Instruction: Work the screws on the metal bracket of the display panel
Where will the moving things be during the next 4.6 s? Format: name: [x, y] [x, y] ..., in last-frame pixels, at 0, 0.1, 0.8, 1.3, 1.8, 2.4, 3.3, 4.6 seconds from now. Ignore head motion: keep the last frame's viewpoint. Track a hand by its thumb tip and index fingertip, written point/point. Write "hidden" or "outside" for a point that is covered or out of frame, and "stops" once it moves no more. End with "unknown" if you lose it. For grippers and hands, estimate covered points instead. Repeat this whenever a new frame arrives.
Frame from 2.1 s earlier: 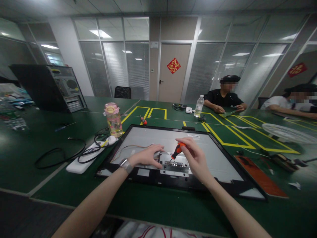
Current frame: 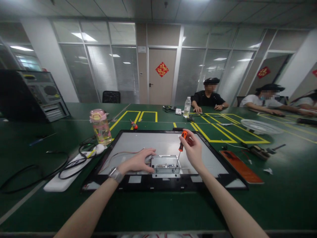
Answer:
orange and black screwdriver: [181, 147] [181, 147] [177, 152] [180, 153] [179, 153] stops
right hand: [181, 137]/[182, 131] [180, 138]/[181, 132] [175, 144]/[175, 139] [183, 137]/[179, 142] [181, 138]/[178, 144] [180, 138]/[176, 146] [181, 138]/[177, 147] [180, 138]/[176, 149]

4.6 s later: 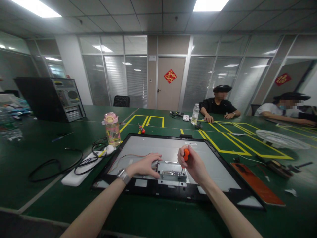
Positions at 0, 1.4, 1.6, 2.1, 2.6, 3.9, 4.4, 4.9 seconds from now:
right hand: [188, 145]/[184, 156] [181, 150]/[179, 147] [187, 148]/[183, 146] [190, 148]/[184, 148] [188, 148]/[182, 146] [188, 149]/[182, 147] [186, 150]/[182, 146] [190, 149]/[183, 147]

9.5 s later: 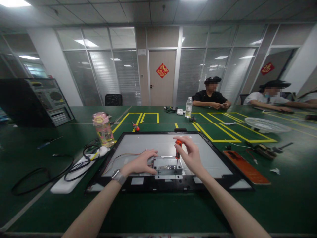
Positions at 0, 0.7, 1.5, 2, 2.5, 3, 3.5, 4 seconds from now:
right hand: [177, 145]/[174, 139] [182, 142]/[175, 139] [181, 140]/[178, 142] [181, 139]/[178, 137] [183, 137]/[178, 141] [183, 138]/[176, 139] [180, 141]/[174, 143] [178, 143]/[176, 142]

